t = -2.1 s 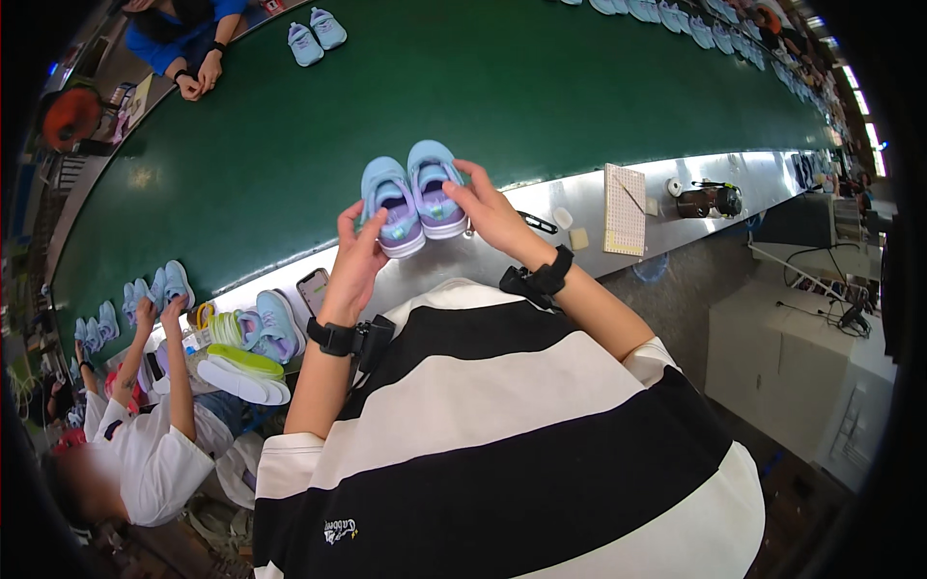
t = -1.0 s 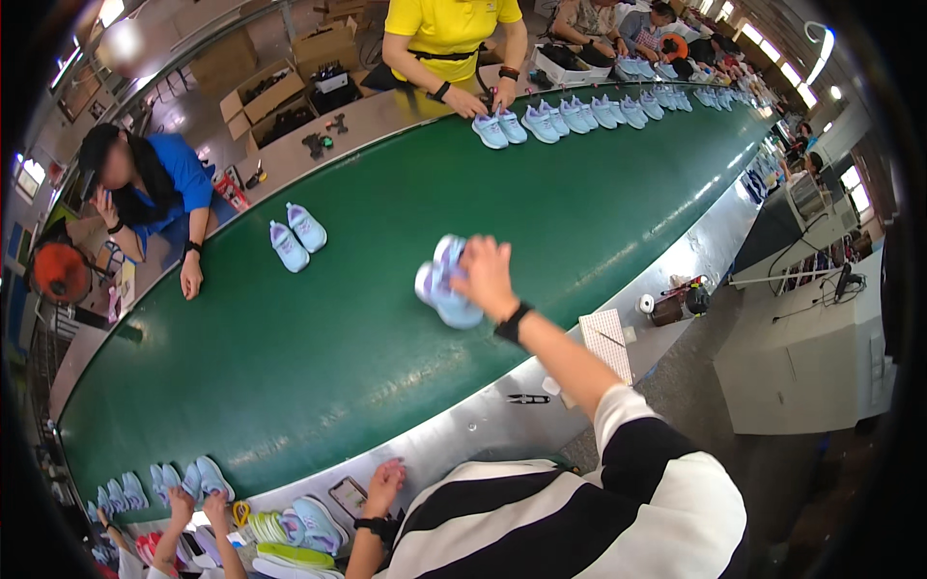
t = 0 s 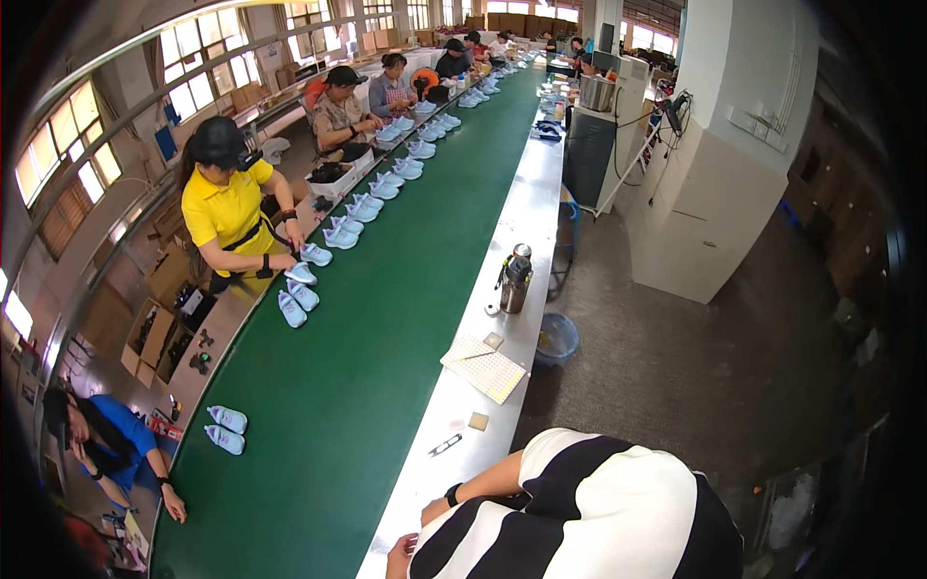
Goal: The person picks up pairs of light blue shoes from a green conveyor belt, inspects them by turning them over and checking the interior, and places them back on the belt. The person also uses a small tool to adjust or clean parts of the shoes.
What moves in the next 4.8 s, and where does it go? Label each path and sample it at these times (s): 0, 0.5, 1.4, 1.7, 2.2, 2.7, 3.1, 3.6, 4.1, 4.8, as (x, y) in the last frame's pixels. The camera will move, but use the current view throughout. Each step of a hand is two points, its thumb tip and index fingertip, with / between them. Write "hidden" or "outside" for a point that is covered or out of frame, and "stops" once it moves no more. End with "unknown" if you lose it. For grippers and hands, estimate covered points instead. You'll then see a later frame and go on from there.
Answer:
pair of light blue shoes: outside outside outside outside outside outside (291, 566) (339, 544) (355, 556) (361, 559)
black thread snips: (445, 444) (445, 444) (445, 444) (445, 444) (445, 444) (445, 444) (447, 442) (451, 440) (391, 467) (373, 511)
left hand: (412, 546)/(414, 538) (418, 535)/(418, 530) (428, 557)/(424, 558) outside outside outside (349, 578)/(322, 565) (390, 561)/(375, 542) (404, 570)/(391, 550) (408, 566)/(401, 547)
right hand: (437, 536)/(436, 536) (444, 519)/(446, 516) (452, 495)/(442, 490) (465, 484)/(436, 478) (479, 481)/(444, 476) (479, 485)/(447, 477) (449, 459)/(439, 445) (465, 430)/(460, 419) (404, 467)/(402, 455) (386, 511)/(379, 492)

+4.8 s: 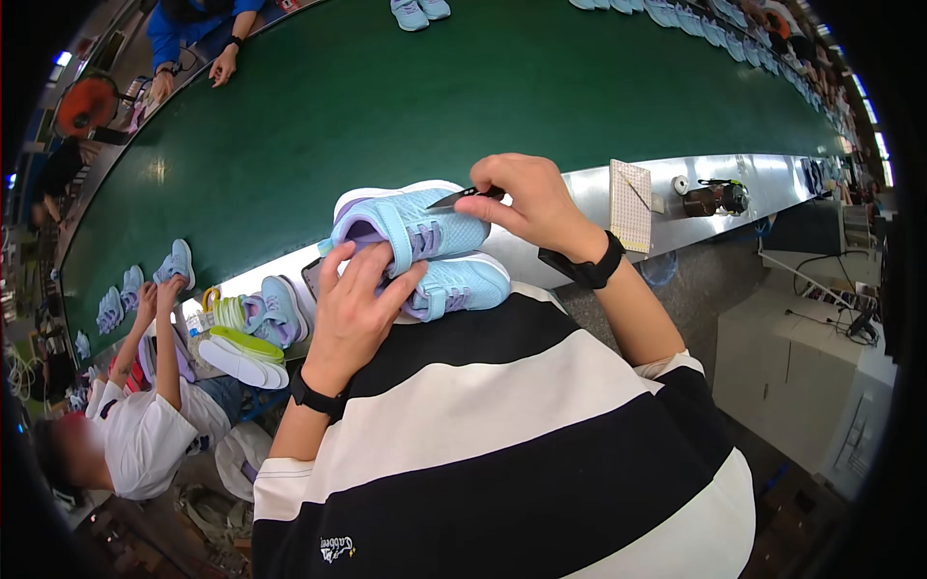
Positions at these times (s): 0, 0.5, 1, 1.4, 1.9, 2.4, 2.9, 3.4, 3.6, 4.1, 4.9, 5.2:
pair of light blue shoes: (423, 250) (410, 220) (423, 225) (418, 189) (403, 153) (405, 166) (417, 191) (424, 219) (423, 218) (417, 173) (431, 8) (431, 8)
black thread snips: (466, 197) (533, 205) (555, 207) stops
left hand: (395, 292)/(419, 266) (421, 247)/(392, 224) (402, 257)/(387, 237) (384, 222)/(385, 204) (377, 218)/(353, 174) (378, 196)/(353, 174) (366, 196)/(374, 193) (399, 240)/(394, 224) (393, 261)/(395, 246) (393, 296)/(393, 299) (392, 290)/(391, 291) (348, 294)/(342, 281)
right hand: (458, 213)/(477, 185) (531, 210)/(537, 192) (440, 238)/(459, 208) (460, 206)/(448, 183) (468, 194)/(464, 139) (440, 178)/(463, 144) (454, 168)/(467, 158) (451, 240)/(456, 215) (456, 235)/(452, 213) (425, 183)/(427, 171) (468, 210)/(467, 200) (493, 262)/(484, 225)

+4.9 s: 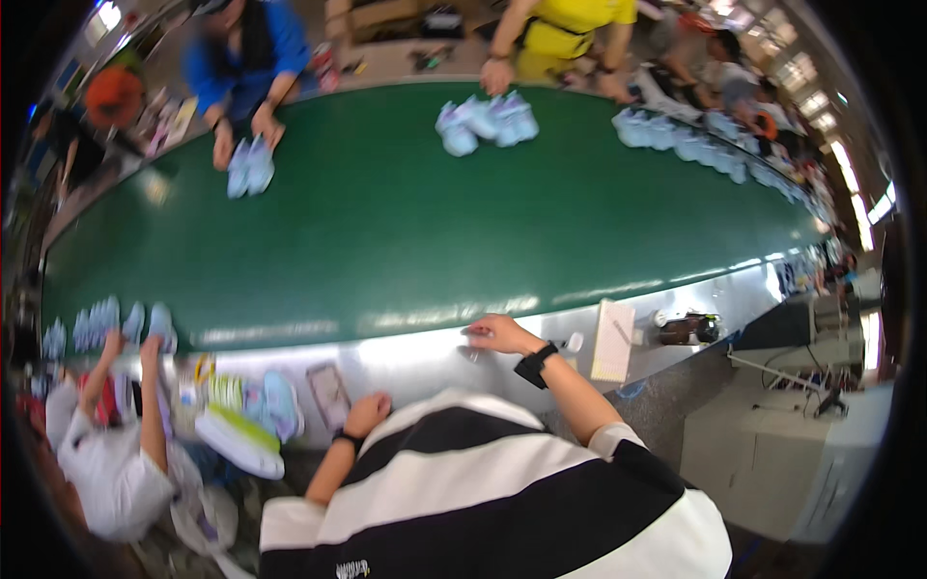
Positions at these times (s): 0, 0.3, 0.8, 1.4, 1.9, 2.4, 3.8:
left hand: (391, 402)/(388, 401) (350, 400)/(346, 387) (316, 396)/(310, 368) (314, 400)/(310, 373) (314, 400)/(305, 377) (318, 398)/(310, 383) (316, 383)/(314, 379)
right hand: (472, 342)/(471, 331) (486, 386)/(482, 353) (489, 388)/(483, 353) stops

